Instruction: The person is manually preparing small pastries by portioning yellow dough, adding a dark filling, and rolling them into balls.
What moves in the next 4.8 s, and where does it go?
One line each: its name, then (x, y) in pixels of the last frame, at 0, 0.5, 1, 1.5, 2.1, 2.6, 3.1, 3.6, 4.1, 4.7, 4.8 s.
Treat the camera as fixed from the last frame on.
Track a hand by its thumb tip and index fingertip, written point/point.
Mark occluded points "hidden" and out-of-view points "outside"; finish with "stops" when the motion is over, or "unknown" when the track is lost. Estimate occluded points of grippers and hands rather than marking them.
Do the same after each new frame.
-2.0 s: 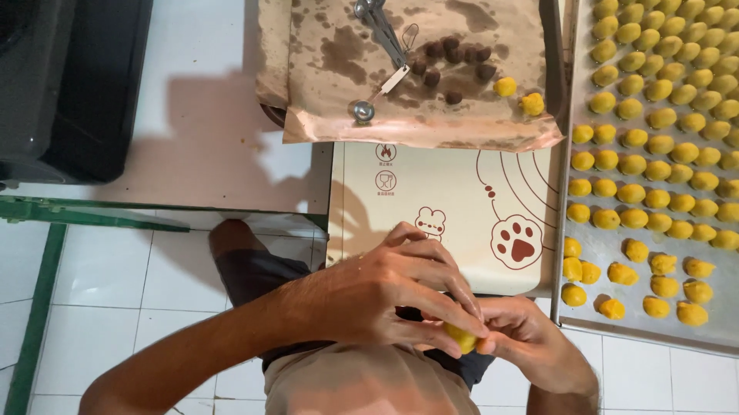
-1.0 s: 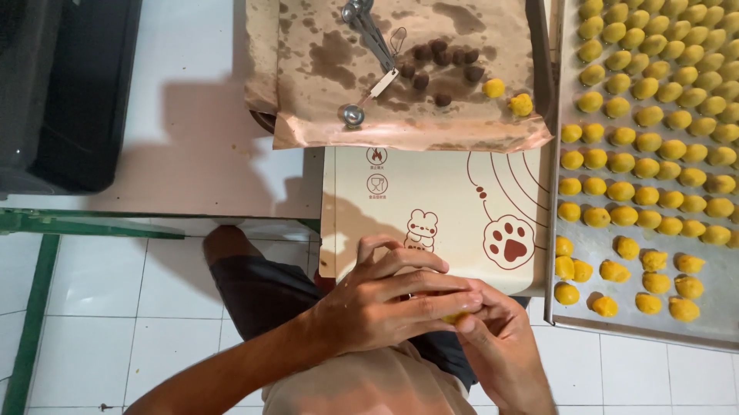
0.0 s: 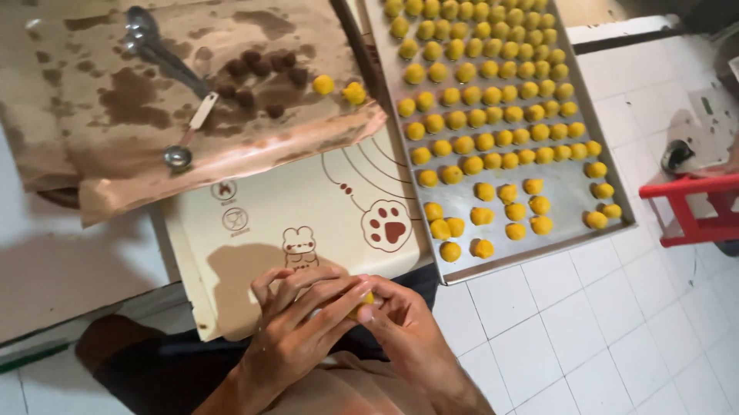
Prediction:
yellow dough ball: (367, 300) (412, 288) (419, 282) (440, 278) (428, 280) (401, 295) (368, 305) (353, 309) (401, 287) (591, 195) (589, 187)
left hand: (364, 306)/(368, 280) (419, 302)/(431, 273) (424, 299)/(438, 267) (453, 288)/(468, 263) (437, 290)/(447, 266) (417, 307)/(419, 286) (381, 325)/(383, 300) (362, 328)/(367, 298) (402, 317)/(406, 273) (438, 297)/(448, 273) (444, 296)/(451, 273)
right hand: (359, 309)/(336, 281) (432, 290)/(400, 269) (442, 282)/(414, 262) (453, 286)/(442, 264) (446, 283)/(432, 265) (416, 290)/(401, 277) (383, 300)/(359, 281) (364, 305)/(337, 288) (399, 301)/(391, 266) (575, 204)/(595, 181) (577, 198)/(592, 175)

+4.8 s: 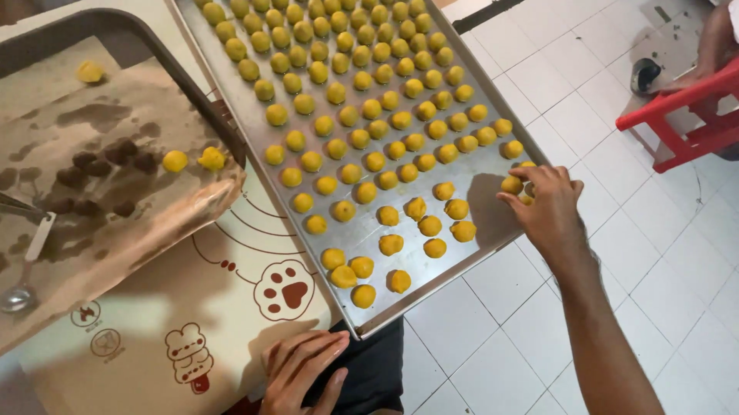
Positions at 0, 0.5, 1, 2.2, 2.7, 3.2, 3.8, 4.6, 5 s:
yellow dough ball: (502, 127) (502, 127) hidden (324, 382) outside outside outside outside (306, 402)
left hand: (348, 371)/(349, 345) (356, 367)/(357, 340) (347, 371)/(347, 346) outside/(251, 399) outside outside outside outside outside
right hand: (498, 202)/(508, 174) (499, 195)/(505, 175) (499, 154)/(487, 126) (291, 414)/(275, 390) outside outside outside outside outside/(252, 403)

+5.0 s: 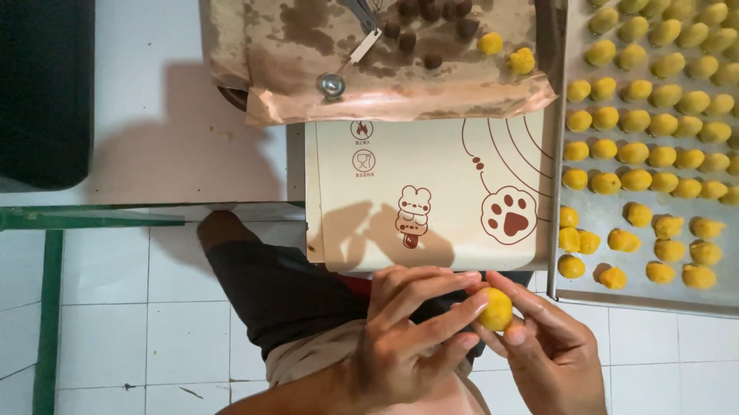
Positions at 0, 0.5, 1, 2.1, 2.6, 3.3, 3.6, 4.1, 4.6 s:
yellow dough ball: (494, 309) (496, 319) (495, 321) (476, 328) (476, 328) (488, 326) (488, 326) (488, 345) (488, 365)
left hand: (481, 334)/(488, 301) (491, 335)/(501, 315) (494, 340)/(505, 310) (475, 342)/(485, 320) (470, 340)/(477, 321) (487, 330)/(484, 328) (493, 342)/(496, 333) (476, 365)/(507, 370) (470, 384)/(502, 377)
right hand: (510, 323)/(493, 280) (493, 341)/(493, 293) (489, 340)/(490, 289) (483, 347)/(466, 295) (467, 360)/(470, 298) (475, 356)/(483, 305) (487, 360)/(501, 308) (482, 379)/(485, 343) (486, 386)/(472, 322)

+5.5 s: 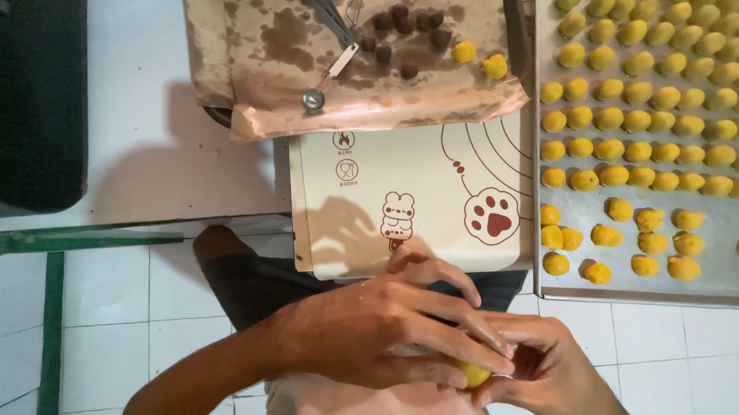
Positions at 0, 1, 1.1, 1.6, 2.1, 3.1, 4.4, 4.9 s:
yellow dough ball: (473, 371) (696, 267) outside outside outside stops
yellow dough portion: (688, 219) (688, 219) (688, 219) (688, 219) (688, 219) (469, 249) (391, 193) (395, 194)
left hand: (457, 384)/(495, 376) (590, 342)/(629, 284) (587, 331)/(616, 288) (556, 315)/(577, 288) (558, 312)/(577, 288) (479, 263)/(474, 238) (272, 159)/(358, 130) (321, 156)/(402, 141)
right hand: (468, 404)/(459, 363) (672, 288)/(685, 253) outside outside (729, 223)/(738, 192) (469, 268)/(482, 238) (362, 277)/(339, 236) (384, 283)/(359, 242)

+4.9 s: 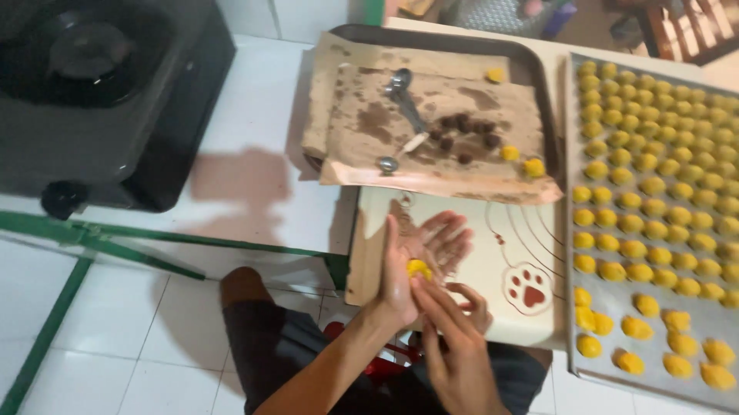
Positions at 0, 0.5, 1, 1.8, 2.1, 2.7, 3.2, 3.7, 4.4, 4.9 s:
yellow dough portion: (418, 270) (426, 283) (418, 276) (420, 269) (413, 275) (418, 264) (424, 267) (416, 261) (416, 260) (422, 265)
dark filling ball: (464, 158) (464, 158) (464, 158) (464, 158) (464, 158) (464, 158) (464, 158) (464, 158) (458, 155) (409, 264)
left hand: (384, 216)/(449, 215) (419, 224)/(483, 229) (414, 224)/(469, 220) (393, 212)/(465, 213) (380, 211)/(457, 212) (367, 202)/(451, 201) (373, 207)/(458, 209) (364, 206)/(444, 204) (352, 203)/(424, 193) (385, 205)/(439, 197)
right hand: (423, 330)/(410, 286) (470, 330)/(462, 287) (473, 315)/(464, 277) (455, 333)/(428, 285) (445, 315)/(415, 271) (450, 314)/(412, 266) (443, 324)/(408, 271) (441, 315)/(404, 265) (452, 165)/(458, 154) (412, 285)/(404, 259)

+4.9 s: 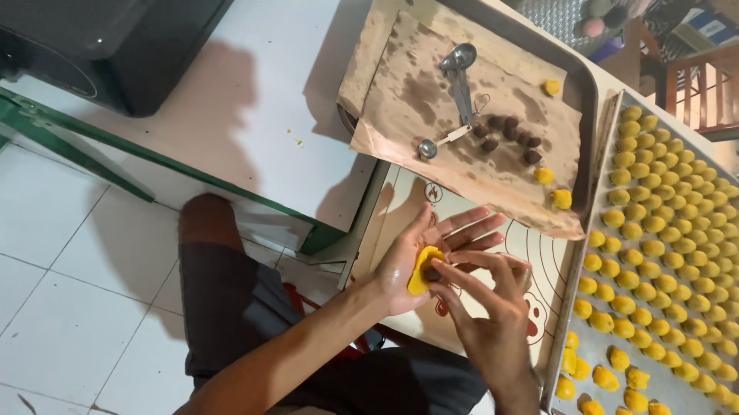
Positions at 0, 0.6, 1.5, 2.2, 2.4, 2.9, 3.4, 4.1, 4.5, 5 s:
yellow dough portion: (424, 270) (424, 280) (423, 295) (419, 288) (418, 292) (422, 292) (423, 289) (443, 268) (456, 280) (469, 290)
dark filling ball: (432, 271) (430, 279) hidden (427, 284) hidden hidden hidden (450, 269) hidden hidden
left hand: (427, 200)/(489, 211) (432, 211)/(490, 225) (461, 254)/(491, 236) (451, 233)/(490, 234) (453, 234)/(488, 242) (458, 233)/(496, 248) (447, 223)/(485, 248) (396, 229)/(448, 229) (426, 302)/(459, 275) (449, 308)/(481, 282)
right hand: (429, 295)/(432, 266) (428, 298)/(438, 266) (429, 299)/(436, 276) (428, 300)/(433, 275) (425, 294)/(431, 280) (427, 293)/(434, 275) (430, 288)/(431, 273) (450, 276)/(452, 253) (456, 285)/(445, 267) (465, 311)/(463, 276)

